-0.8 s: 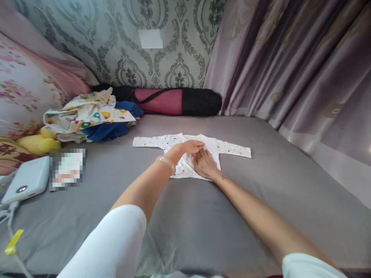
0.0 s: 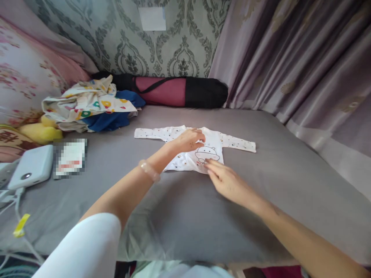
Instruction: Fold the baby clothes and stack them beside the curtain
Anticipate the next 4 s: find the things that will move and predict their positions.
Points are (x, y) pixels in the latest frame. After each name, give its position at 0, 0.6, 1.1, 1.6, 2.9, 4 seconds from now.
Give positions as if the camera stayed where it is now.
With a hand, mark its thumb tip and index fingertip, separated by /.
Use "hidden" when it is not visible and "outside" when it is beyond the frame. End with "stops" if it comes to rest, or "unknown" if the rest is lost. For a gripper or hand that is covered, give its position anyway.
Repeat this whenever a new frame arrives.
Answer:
left hand: (202, 146)/(203, 146) (191, 168)/(190, 169) (184, 164)/(189, 164) (178, 167)/(175, 153) (172, 134)/(172, 131) (200, 140)/(201, 136)
right hand: (211, 172)/(202, 166) (181, 143)/(182, 138) (182, 146)/(182, 139) (182, 147)/(182, 139) (184, 145)/(184, 137) (220, 140)/(221, 135)

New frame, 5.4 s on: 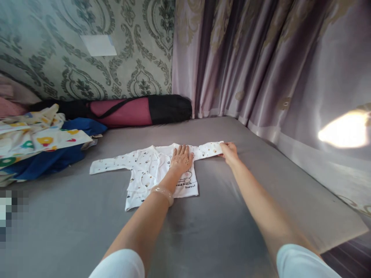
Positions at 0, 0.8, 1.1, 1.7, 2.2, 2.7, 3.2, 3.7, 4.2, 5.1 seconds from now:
left hand: (192, 154)/(188, 147) (195, 155)/(188, 147) (193, 149)/(190, 147) (153, 141)/(160, 147) (161, 151)/(160, 148) (160, 149)/(159, 145) (187, 144)/(184, 148) (185, 146)/(185, 146) (154, 154)/(150, 158) (151, 155)/(150, 155)
right hand: (220, 144)/(219, 143) (222, 145)/(221, 145) (217, 135)/(215, 137) (168, 138)/(167, 138) (194, 147)/(190, 147) (188, 154)/(187, 154) (187, 162)/(187, 160) (187, 164)/(183, 159) (186, 149)/(182, 149) (185, 152)/(185, 149)

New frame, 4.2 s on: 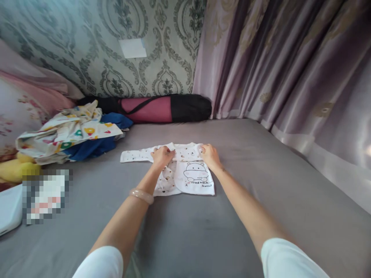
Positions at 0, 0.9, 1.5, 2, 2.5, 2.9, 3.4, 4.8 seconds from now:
left hand: (174, 151)/(170, 154) (171, 152)/(169, 152) (184, 166)/(181, 155) (156, 158)/(153, 151) (151, 162)/(147, 155) stops
right hand: (204, 149)/(200, 149) (203, 152)/(203, 150) (192, 156)/(197, 148) (183, 157)/(185, 147) (172, 160)/(175, 153) (165, 161)/(167, 153) (176, 150)/(174, 150) (188, 150)/(195, 145)

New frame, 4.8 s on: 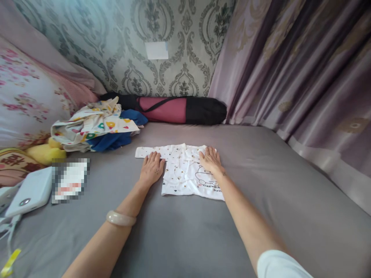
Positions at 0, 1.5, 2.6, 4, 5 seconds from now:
left hand: (163, 160)/(160, 154) (136, 146)/(133, 145) (139, 143)/(136, 147) (173, 153)/(177, 146) (170, 151)/(174, 149)
right hand: (201, 152)/(207, 148) (165, 155)/(168, 146) (166, 150)/(169, 143) (199, 152)/(198, 150) (188, 155)/(190, 145)

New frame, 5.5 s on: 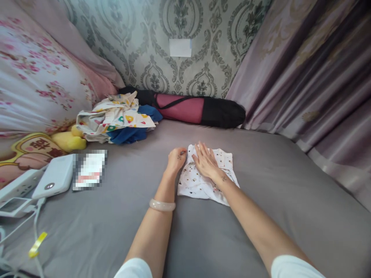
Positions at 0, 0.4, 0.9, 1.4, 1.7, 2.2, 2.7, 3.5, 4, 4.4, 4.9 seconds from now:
white patterned baby shirt: (208, 174) (207, 175) (207, 174) (207, 174) (208, 174) (208, 174) (208, 174) (209, 175) (212, 177) (213, 177) (215, 170)
left hand: (184, 154)/(188, 152) (190, 157)/(191, 156) (190, 161)/(190, 150) (185, 151)/(188, 146) (186, 157)/(190, 143) (193, 156)/(193, 150) (193, 157)/(194, 152) (193, 156)/(192, 151) (179, 184)/(183, 175) (177, 187)/(187, 182) (191, 172)/(193, 172)
right hand: (195, 157)/(196, 147) (195, 143)/(194, 145) (189, 144)/(189, 145) (201, 142)/(197, 137) (190, 157)/(190, 149) (196, 160)/(200, 151) (213, 164)/(218, 156) (229, 168)/(228, 158) (240, 198)/(229, 185) (253, 208)/(235, 199) (246, 188)/(235, 183)

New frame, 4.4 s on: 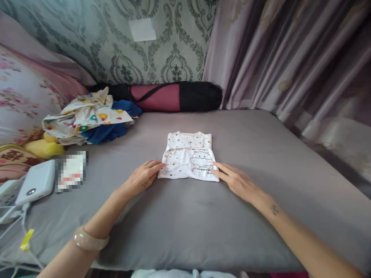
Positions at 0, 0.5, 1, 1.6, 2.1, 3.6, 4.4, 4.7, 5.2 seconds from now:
white patterned baby shirt: (189, 157) (190, 150) (191, 141) (192, 141) (191, 141) (194, 169) (193, 170) stops
left hand: (156, 171)/(167, 166) (165, 156)/(170, 156) (172, 130)/(172, 135) (172, 133)/(172, 134) (168, 133)/(165, 141) (187, 173)/(186, 160) (187, 172)/(187, 160) (186, 175)/(184, 159) (171, 168)/(172, 159)
right hand: (226, 177)/(210, 173) (218, 161)/(209, 159) (213, 134)/(210, 137) (213, 134)/(213, 134) (210, 135)/(213, 141) (193, 179)/(187, 166) (193, 180)/(190, 164) (205, 175)/(199, 163) (207, 172)/(205, 158)

